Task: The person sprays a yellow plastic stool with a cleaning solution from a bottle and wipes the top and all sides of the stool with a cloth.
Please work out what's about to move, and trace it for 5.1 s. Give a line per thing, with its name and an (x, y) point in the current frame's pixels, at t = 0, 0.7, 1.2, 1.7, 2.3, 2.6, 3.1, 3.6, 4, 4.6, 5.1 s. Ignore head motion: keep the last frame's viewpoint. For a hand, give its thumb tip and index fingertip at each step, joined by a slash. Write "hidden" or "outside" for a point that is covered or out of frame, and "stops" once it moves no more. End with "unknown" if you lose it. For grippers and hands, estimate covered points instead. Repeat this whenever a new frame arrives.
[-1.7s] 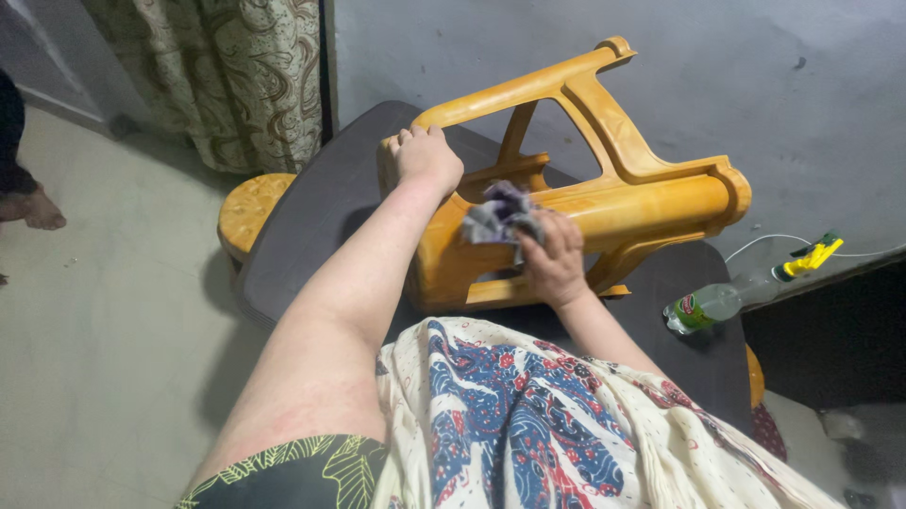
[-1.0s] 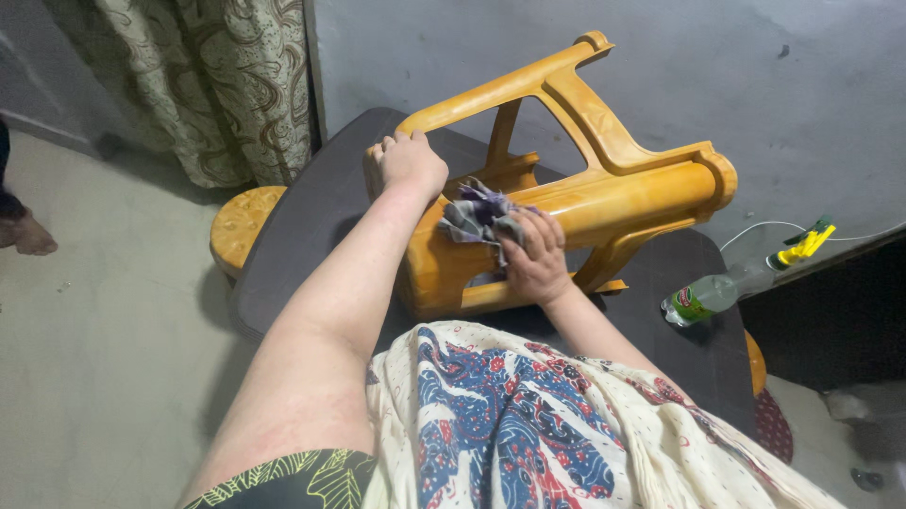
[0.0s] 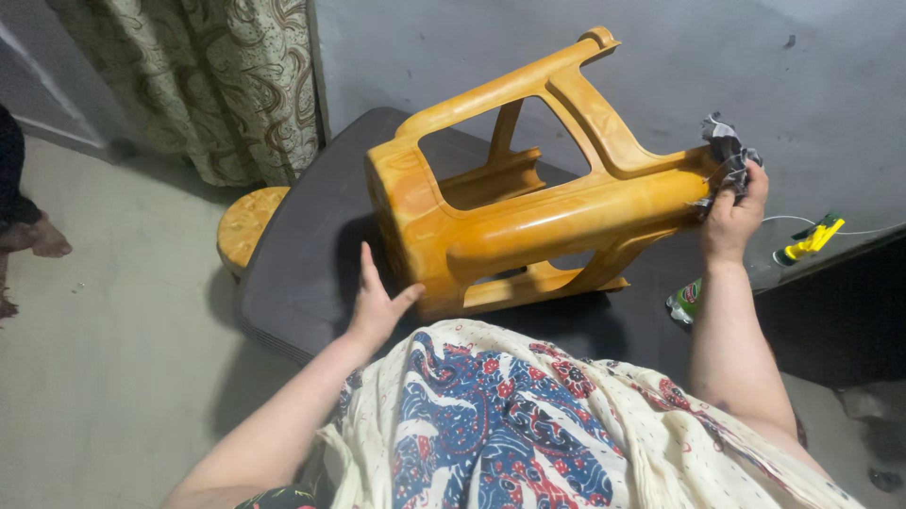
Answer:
yellow plastic stool: (538, 195) (547, 196) (553, 215) (548, 220) (532, 225) (536, 226) (537, 229) (538, 217) (544, 213) (545, 218) (561, 220)
purple checked cloth: (726, 153) (736, 103) (707, 47) (664, 73) (582, 115) (607, 216) (587, 145) (525, 105) (440, 126) (497, 117) (430, 213)
left hand: (421, 285)/(361, 237) (424, 261)/(397, 237) (409, 192)/(378, 188) (422, 158)/(385, 134) (420, 159)/(418, 136) (420, 160)/(420, 137) (428, 169)/(424, 141) (428, 168)/(422, 137) (430, 167)/(408, 133) (445, 140)/(419, 129) (434, 130)/(406, 122)
right hand: (731, 184)/(745, 163) (748, 138)/(756, 112) (729, 55)/(740, 38) (688, 79)/(690, 64) (604, 156)/(592, 132) (624, 280)/(614, 246) (601, 187)/(591, 155) (538, 120)/(540, 110) (475, 148)/(468, 135) (520, 135)/(518, 129) (446, 238)/(435, 229)

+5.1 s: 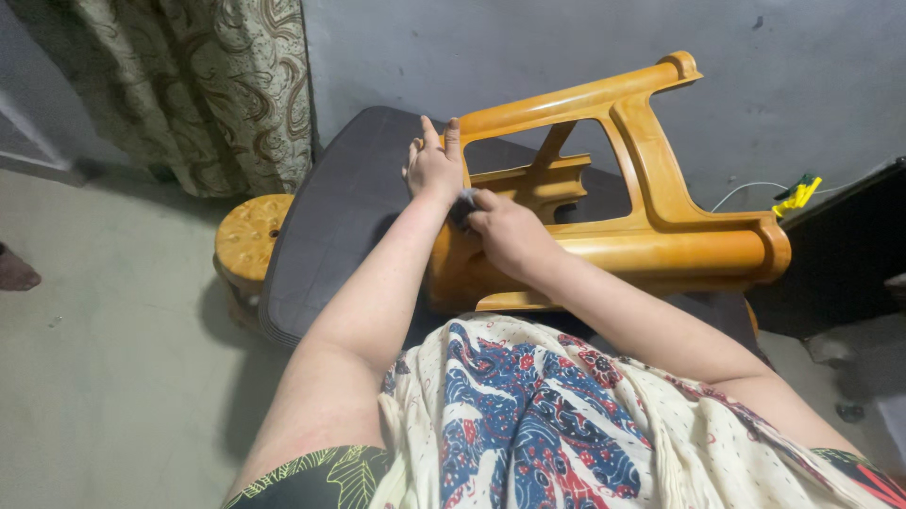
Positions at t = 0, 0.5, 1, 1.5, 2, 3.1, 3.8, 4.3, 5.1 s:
yellow plastic stool: (587, 205) (557, 202) (542, 194) (545, 194) (541, 191) (550, 195) stops
purple checked cloth: (464, 208) (571, 213) (545, 205) (487, 210) (499, 207) (494, 224) (669, 183) (477, 205) (708, 181)
left hand: (457, 125)/(422, 118) (443, 159)/(421, 129) (412, 151)/(399, 120) (411, 147)/(398, 119) (413, 151)/(398, 120) (426, 153)/(409, 124) stops
right hand: (483, 231)/(471, 224) (595, 242)/(593, 235) (562, 222)/(568, 222) (513, 225)/(506, 214) (524, 248)/(508, 219) (507, 255)/(489, 235) (670, 226)/(675, 200) (508, 250)/(489, 221) (724, 214)/(722, 195)

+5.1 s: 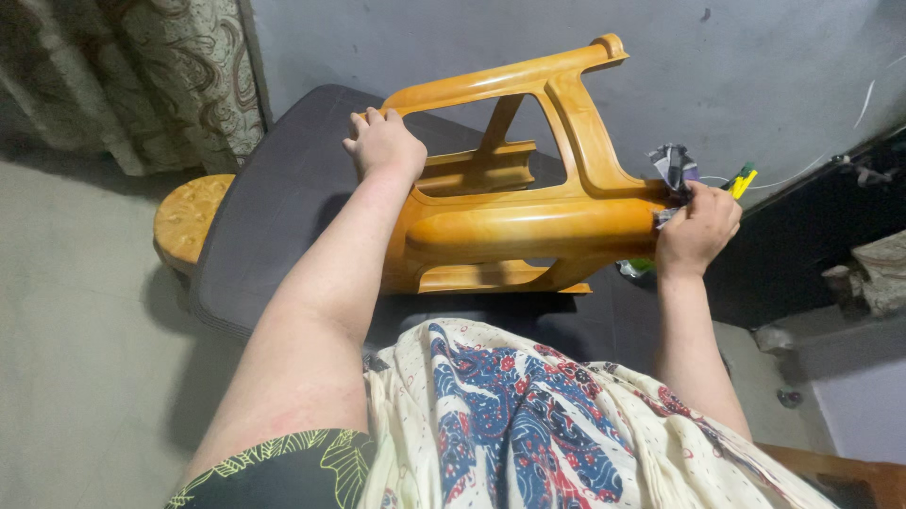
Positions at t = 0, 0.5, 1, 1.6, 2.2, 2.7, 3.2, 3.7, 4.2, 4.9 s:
purple checked cloth: (672, 173) (566, 120) (566, 124) (421, 230) (637, 203) (462, 254) (624, 250) (474, 242) (628, 197) (732, 202)
left hand: (401, 145)/(384, 109) (401, 151)/(388, 112) (398, 141)/(382, 111) (400, 140)/(386, 110) (398, 143)/(385, 112) (400, 143)/(386, 116) (397, 143)/(385, 115) (399, 143)/(386, 115) (399, 141)/(388, 112) (403, 187)/(348, 146)
right hand: (687, 205)/(685, 186) (571, 148)/(565, 121) (565, 162)/(561, 135) (438, 276)/(415, 248) (625, 233)/(632, 205) (469, 282)/(455, 271) (620, 261)/(620, 252) (495, 270)/(480, 254) (639, 210)/(636, 197) (740, 205)/(741, 194)

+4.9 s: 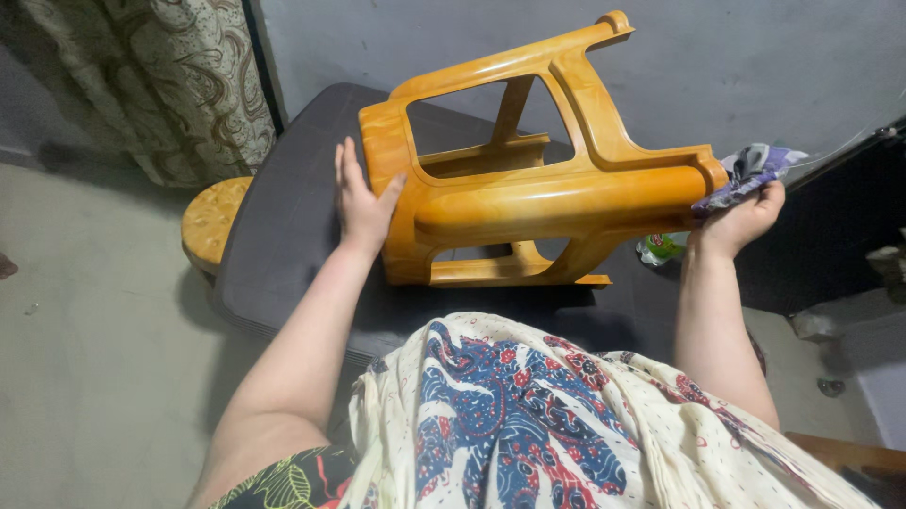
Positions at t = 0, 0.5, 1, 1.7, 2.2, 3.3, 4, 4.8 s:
yellow plastic stool: (531, 173) (528, 162) (527, 157) (545, 187) stops
purple checked cloth: (747, 173) (594, 260) (600, 231) (618, 144) (599, 118) (588, 97) (409, 91) (424, 117)
left hand: (402, 178)/(345, 141) (406, 256)/(374, 219) (398, 234)/(383, 215) (396, 170)/(377, 208) (428, 130)/(379, 102) (418, 138)/(395, 111) (415, 128)/(392, 109) (411, 101)/(388, 101)
right hand: (756, 175)/(757, 164) (610, 241)/(603, 237) (613, 203)/(604, 201) (626, 118)/(620, 118) (611, 96)/(614, 89) (599, 126)/(587, 100) (443, 113)/(424, 106) (440, 131)/(415, 121)

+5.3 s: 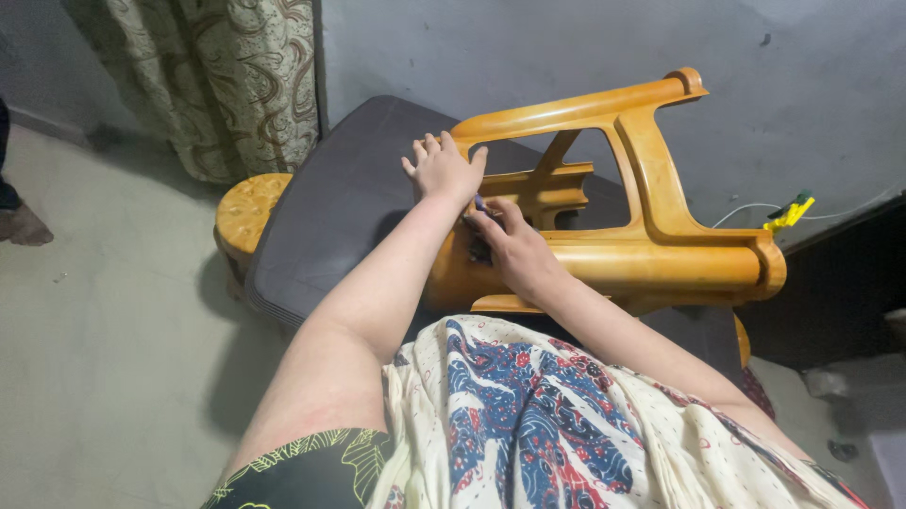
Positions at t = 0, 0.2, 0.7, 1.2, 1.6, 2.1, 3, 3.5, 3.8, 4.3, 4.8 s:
purple checked cloth: (480, 226) (514, 234) (644, 241) (611, 238) (531, 242) (749, 230) (747, 239) (774, 247) (606, 236) (528, 280) (739, 249)
left hand: (481, 149)/(441, 133) (474, 167)/(444, 137) (470, 168)/(444, 140) stops
right hand: (498, 248)/(473, 216) (523, 267)/(502, 245) (676, 256)/(665, 246) (623, 252)/(631, 244) (543, 269)/(542, 245) (735, 256)/(753, 244) (739, 267)/(759, 245) (781, 263)/(796, 246) (586, 260)/(589, 243) (525, 304)/(516, 296) (743, 275)/(749, 257)

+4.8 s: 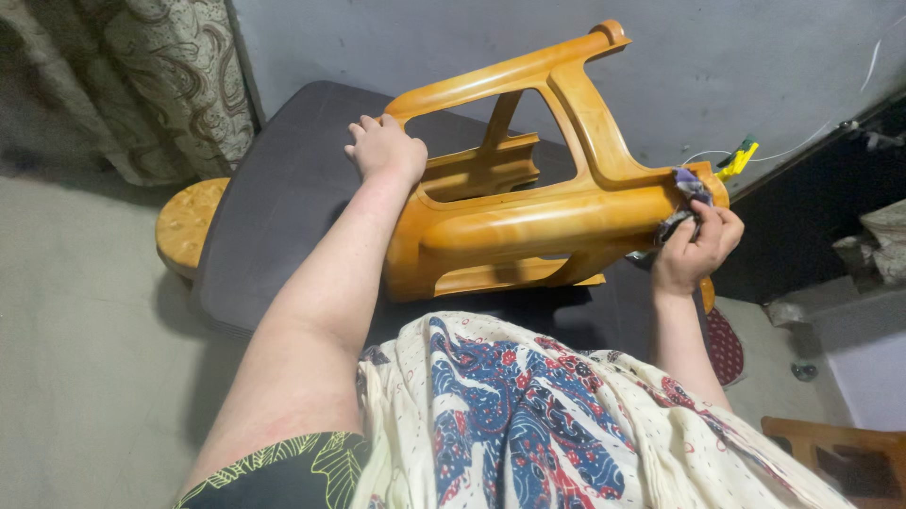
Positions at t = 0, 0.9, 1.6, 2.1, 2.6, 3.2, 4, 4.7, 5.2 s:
purple checked cloth: (685, 198) (622, 190) (452, 209) (554, 178) (458, 204) (580, 182) (559, 166) (447, 175) (632, 163)
left hand: (406, 141)/(380, 116) (407, 142)/(380, 118) (407, 140)/(381, 115) (407, 139)/(380, 114) (413, 142)/(383, 115) (413, 139)/(383, 118) (400, 118)/(368, 92) (435, 169)/(425, 175) (448, 170)/(430, 181)
right hand: (690, 223)/(695, 205) (633, 196)/(634, 188) (477, 237)/(463, 215) (563, 190)/(559, 173) (464, 232)/(451, 205) (597, 202)/(594, 188) (572, 188)/(569, 174) (454, 218)/(444, 195) (635, 182)/(639, 165)

